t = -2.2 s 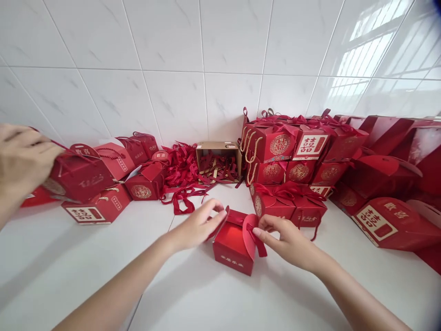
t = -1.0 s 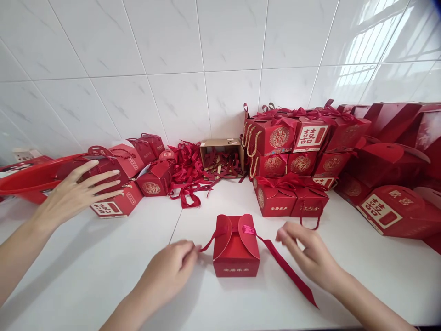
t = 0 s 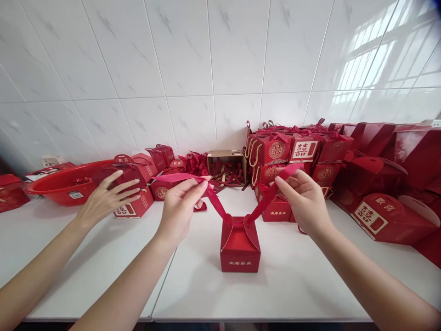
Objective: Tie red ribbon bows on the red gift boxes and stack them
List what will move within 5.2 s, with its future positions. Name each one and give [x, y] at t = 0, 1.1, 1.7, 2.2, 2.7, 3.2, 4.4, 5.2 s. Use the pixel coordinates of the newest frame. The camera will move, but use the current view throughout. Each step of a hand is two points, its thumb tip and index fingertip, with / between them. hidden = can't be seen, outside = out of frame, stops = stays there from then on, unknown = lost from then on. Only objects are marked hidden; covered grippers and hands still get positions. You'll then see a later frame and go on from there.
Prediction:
red satin ribbon: [239, 218] [232, 192] [239, 216] [238, 227] [238, 228] [238, 229] [236, 228] [235, 225]
left hand: [207, 183]/[210, 180] [226, 183]/[228, 172] [187, 207]/[190, 199] [213, 226]/[211, 221] [228, 229]/[223, 217] [215, 222]/[211, 224] [234, 237]/[241, 238] [227, 223]/[216, 229]
right hand: [280, 177]/[276, 175] [249, 187]/[236, 189] [294, 210]/[305, 226] [266, 232]/[263, 215] [243, 236]/[242, 210] [262, 226]/[270, 230] [242, 234]/[247, 235] [250, 230]/[255, 231]

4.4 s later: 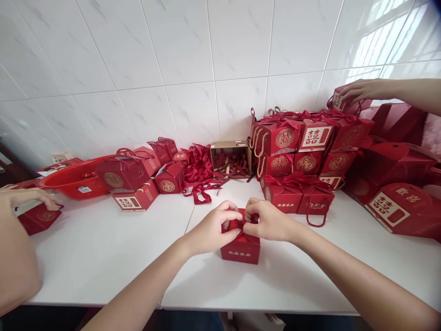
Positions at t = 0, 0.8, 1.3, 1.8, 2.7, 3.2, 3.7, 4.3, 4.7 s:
red gift box with gold lettering: [240, 241] [239, 236] [242, 235] [251, 238] [343, 197] [341, 193] stops
red satin ribbon: [240, 222] [240, 219] [240, 219] [250, 220] [343, 182] [339, 180] stops
red satin ribbon: [201, 194] [201, 194] [201, 194] [201, 194] [201, 194] [203, 193] [212, 196] [237, 178] [218, 209]
red satin ribbon: hidden hidden hidden hidden hidden [198, 195] [205, 196] [205, 209] [203, 199]
left hand: [239, 231]/[246, 232] [231, 217]/[220, 222] [226, 219]/[219, 224] [234, 222]/[228, 228] [232, 229]/[235, 210] [199, 200]/[200, 197] [212, 207]/[214, 207] [202, 196]/[208, 202] [208, 196]/[216, 194]
right hand: [247, 228]/[252, 229] [255, 223]/[260, 224] [261, 226]/[268, 229] [266, 249]/[258, 216] [356, 201]/[348, 187] [272, 209]/[264, 202] [219, 187]/[218, 193] [239, 173]/[236, 164] [216, 207]/[207, 199]

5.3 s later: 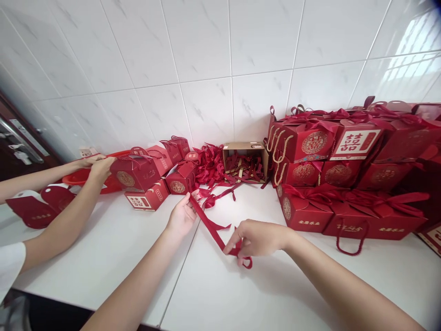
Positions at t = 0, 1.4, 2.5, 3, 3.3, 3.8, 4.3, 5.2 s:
red gift box with cord handles: [135, 172] [135, 172] [135, 172] [155, 174] [169, 175] [259, 230] [258, 235] [256, 240]
red satin ribbon: [215, 234] [226, 221] hidden hidden hidden [342, 266] [341, 247] [332, 246]
red satin ribbon: [208, 204] [203, 218] [220, 196] stops
left hand: [191, 194]/[196, 190] [204, 203]/[196, 212] [179, 190]/[169, 188] unknown
right hand: [246, 258]/[224, 259] [263, 241]/[255, 252] unknown

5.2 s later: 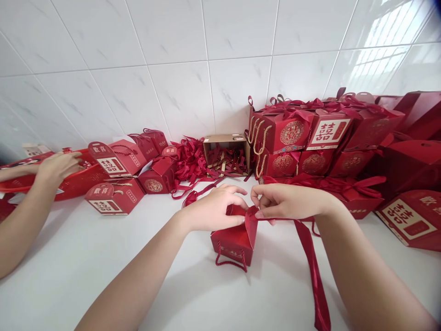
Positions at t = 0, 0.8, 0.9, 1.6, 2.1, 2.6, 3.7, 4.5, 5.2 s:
red gift box with cord handles: [236, 238] [234, 235] [233, 232] [234, 228] [236, 233] [237, 237] [237, 262] [236, 260] [238, 267]
red satin ribbon: [305, 241] [266, 241] [267, 215] [251, 222] [256, 226] [258, 227] [253, 241] [250, 240] [239, 237]
left hand: [243, 219]/[248, 218] [223, 227]/[217, 220] [216, 222]/[216, 220] [223, 196]/[224, 194] [224, 205]/[229, 196] [225, 203]/[226, 206] [220, 236]/[211, 244] [194, 240]/[193, 240] [184, 234]/[189, 233]
right hand: [256, 217]/[260, 211] [285, 160]/[279, 171] [362, 134]/[357, 157] [229, 198]/[245, 206] [232, 206]/[242, 215] [227, 205]/[238, 217] [260, 247]/[270, 246] [269, 234]/[275, 233] [306, 221]/[287, 214]

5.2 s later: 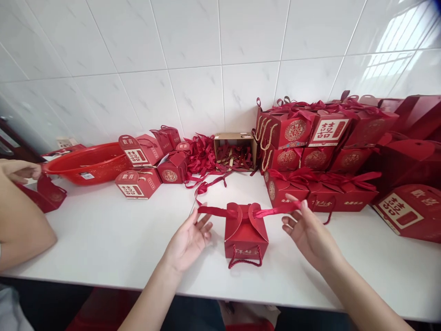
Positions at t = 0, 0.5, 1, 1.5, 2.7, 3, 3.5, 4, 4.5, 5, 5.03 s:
red gift box with cord handles: [245, 234] [246, 240] [245, 246] [245, 246] [245, 246] [245, 240] [242, 234] [245, 237] [248, 249] stops
red satin ribbon: [246, 213] [245, 211] [244, 209] [244, 209] [239, 171] [244, 208] [246, 220] [245, 222] [249, 220] stops
left hand: [200, 210]/[204, 210] [195, 171]/[193, 165] [221, 136]/[226, 144] [227, 131]/[235, 142] [232, 171]/[228, 139] [175, 202]/[185, 180] [223, 215]/[219, 217] [220, 235]/[220, 242] [239, 221]/[251, 226] [240, 226]/[252, 231] [241, 226]/[252, 233]
right hand: [303, 201]/[287, 198] [308, 170]/[304, 166] [283, 141]/[274, 146] [288, 123]/[273, 142] [261, 174]/[247, 167] [325, 205]/[322, 199] [271, 213]/[267, 210] [277, 221]/[282, 234] [248, 221]/[255, 232] [254, 229]/[263, 233] [254, 230]/[263, 232]

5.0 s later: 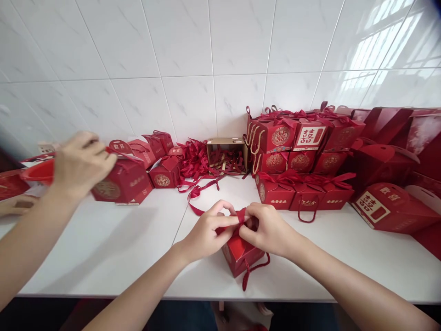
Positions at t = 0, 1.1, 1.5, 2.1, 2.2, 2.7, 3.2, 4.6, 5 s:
red gift box with cord handles: [242, 247] [240, 248] [245, 247] [252, 252] [260, 239] [283, 171] [271, 170] stops
red satin ribbon: [240, 217] [243, 228] [245, 230] [251, 236] [259, 225] [286, 158] stops
red satin ribbon: [194, 195] [194, 195] [194, 195] [194, 195] [194, 195] [194, 195] [194, 195] [225, 170] hidden
red gift box with round gold emblem: [120, 181] [120, 181] [120, 181] [120, 181] [120, 181] [120, 181] [120, 181] [120, 181] [154, 182]
left hand: [233, 225]/[243, 232] [234, 228]/[221, 235] [220, 222]/[216, 228] [228, 236]/[229, 228] [222, 229]/[223, 215] [212, 229]/[212, 211] [187, 198]/[180, 196] [188, 202]/[188, 210] [163, 186]/[149, 179]
right hand: [244, 228]/[253, 230] [263, 231]/[269, 231] [272, 239]/[278, 244] [269, 282]/[259, 224] [274, 259]/[271, 210] [289, 170]/[290, 156] [286, 183]/[304, 158] [266, 131]/[257, 127] unknown

